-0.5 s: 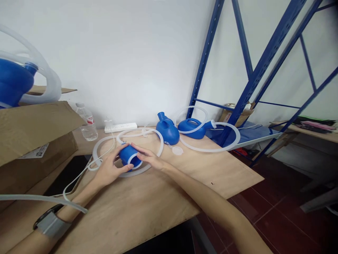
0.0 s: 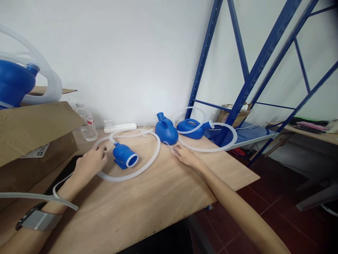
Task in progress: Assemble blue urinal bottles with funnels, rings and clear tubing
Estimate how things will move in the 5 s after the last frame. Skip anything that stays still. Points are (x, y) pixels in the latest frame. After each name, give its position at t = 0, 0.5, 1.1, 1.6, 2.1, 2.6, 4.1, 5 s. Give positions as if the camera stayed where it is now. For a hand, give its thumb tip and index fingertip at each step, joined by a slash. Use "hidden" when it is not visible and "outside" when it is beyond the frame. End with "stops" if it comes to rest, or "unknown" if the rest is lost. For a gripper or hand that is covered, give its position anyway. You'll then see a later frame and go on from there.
blue urinal bottle with handle: (166, 131) (166, 131) (166, 131) (164, 131) (168, 141) (166, 143) (162, 162) (161, 160)
translucent round cap with strap: (175, 150) (161, 146) (163, 150) (162, 170) stops
white plastic ring: hidden hidden (106, 146) (117, 152) (123, 157) (119, 149) (132, 151) (133, 148)
right hand: (174, 152)/(172, 149) (160, 149)/(159, 139) (161, 154)/(159, 142) (165, 130)/(171, 122) (162, 127)/(167, 122) (170, 132)/(157, 127) (160, 151)/(142, 152) (162, 150)/(146, 147)

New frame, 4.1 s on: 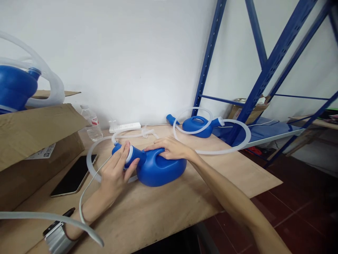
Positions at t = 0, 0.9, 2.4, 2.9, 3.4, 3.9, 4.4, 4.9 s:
blue urinal bottle with handle: (160, 167) (160, 164) (175, 153) (184, 151) (177, 153) (181, 154) (191, 151) (179, 158)
translucent round cap with strap: (165, 172) (165, 172) (165, 172) (165, 172) (165, 172) (165, 172) (167, 171) (146, 176)
white plastic ring: (129, 154) (131, 150) hidden (174, 121) (165, 126) (167, 132) (171, 131) (153, 145)
left hand: (135, 159)/(130, 143) (121, 140)/(139, 142) unknown
right hand: (162, 152)/(143, 153) (165, 151)/(147, 148) (178, 142)/(166, 131) (171, 139)/(179, 110) (164, 139)/(166, 120) (167, 144)/(166, 125) (175, 141)/(172, 124) (158, 155)/(155, 134)

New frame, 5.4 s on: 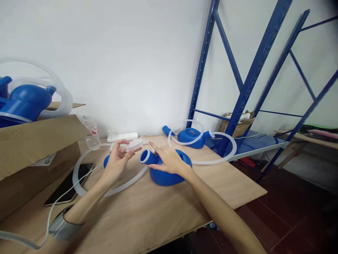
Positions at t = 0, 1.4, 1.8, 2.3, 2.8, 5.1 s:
blue urinal bottle with handle: (169, 169) (171, 170) (171, 170) (170, 170) (169, 170) (177, 162)
translucent round cap with strap: (135, 145) (146, 153) (149, 151) (152, 148) (152, 148) (154, 146)
white plastic ring: (145, 156) (148, 154) hidden hidden hidden (155, 147)
left hand: (136, 148)/(128, 144) (148, 168)/(146, 150) (154, 148)/(160, 140) (154, 150)/(155, 151) (155, 153)/(153, 153) (136, 148)/(137, 142)
right hand: (149, 166)/(149, 140) (148, 164)/(150, 149) (160, 152)/(160, 143) (156, 153)/(155, 152) (156, 156)/(154, 155) (164, 148)/(163, 149)

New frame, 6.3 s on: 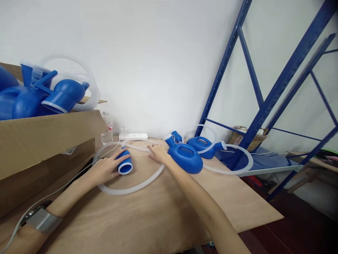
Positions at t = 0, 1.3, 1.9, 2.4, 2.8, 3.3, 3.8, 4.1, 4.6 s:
blue funnel cup with white rim: (124, 162) (137, 159) (137, 161) (136, 160) (138, 161) (136, 160) (140, 160) (141, 161) (136, 161)
blue urinal bottle with handle: (185, 157) (185, 157) (185, 157) (183, 158) (183, 160) (185, 161) (185, 163) (184, 164) (183, 164)
translucent round cap with strap: (168, 137) (168, 137) (168, 137) (168, 142) (168, 144) (168, 146) (169, 148) (169, 151) (166, 151)
white plastic ring: (168, 138) (168, 138) (168, 138) (169, 144) (168, 145) (168, 147) (169, 150) (169, 152) (166, 153)
coiled clear tubing: (147, 183) (155, 179) stops
left hand: (117, 169)/(130, 155) (123, 169)/(132, 154) (126, 169)/(133, 155) stops
right hand: (150, 155)/(148, 148) (173, 141)/(168, 132) (175, 141)/(165, 136) (174, 140)/(170, 131) (173, 142)/(172, 142) (173, 144)/(169, 146) (176, 148)/(173, 152) (177, 147)/(174, 151) (169, 150)/(163, 143)

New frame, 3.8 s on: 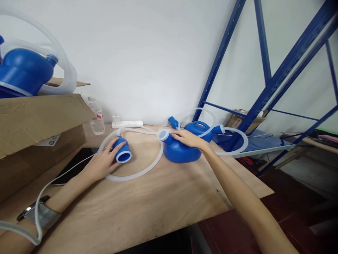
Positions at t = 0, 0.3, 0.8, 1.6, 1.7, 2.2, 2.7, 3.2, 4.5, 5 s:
blue funnel cup with white rim: (121, 150) (122, 150) (121, 150) (124, 151) (124, 151) (126, 153) (127, 159) (130, 159) (129, 156) (136, 146)
translucent round cap with strap: (163, 135) (164, 138) (159, 138) (157, 140) (157, 139) (149, 143) (132, 162) (135, 161) (132, 155) (140, 143)
white plastic ring: (164, 136) (164, 139) (160, 140) (157, 141) (157, 142) (158, 140) stops
left hand: (120, 158)/(124, 142) (120, 158)/(124, 142) (120, 158)/(124, 142) (125, 160)/(128, 144) (124, 159)/(127, 144) (128, 161)/(129, 144) (134, 167)/(132, 147) (136, 166)/(132, 150) (129, 155)/(128, 147) (136, 144)/(132, 136)
right hand: (171, 135)/(169, 139) (172, 133)/(169, 137) (163, 136)/(157, 129) (150, 146)/(156, 132) (149, 145)/(157, 133) (149, 151)/(143, 138) (136, 164)/(126, 158) (136, 156)/(131, 145) unknown

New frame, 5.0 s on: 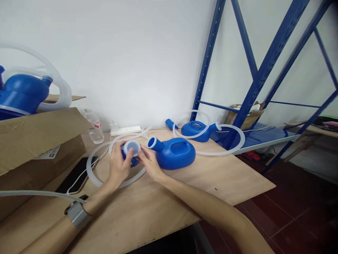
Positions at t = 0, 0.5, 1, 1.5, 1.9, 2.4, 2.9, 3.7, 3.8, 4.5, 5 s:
blue funnel cup with white rim: (130, 151) (135, 149) (134, 149) (126, 146) (127, 147) (127, 149) (128, 150) (129, 152) (129, 153) (128, 150) (123, 149)
translucent round cap with strap: (132, 148) (136, 145) (136, 145) (128, 140) (128, 141) (127, 143) (127, 144) (130, 148) (130, 148) (127, 145) (123, 144)
left hand: (130, 149)/(127, 142) (138, 156)/(128, 135) (137, 154)/(130, 134) (131, 151)/(126, 139) stops
right hand: (137, 149)/(132, 144) (141, 146)/(136, 146) (139, 149)/(138, 142) (139, 151)/(136, 153) (135, 154)/(137, 152) (137, 160)/(134, 161) (138, 155)/(133, 155) (134, 159)/(137, 156) (133, 159)/(137, 157) (135, 159)/(139, 161) (130, 162)/(130, 156)

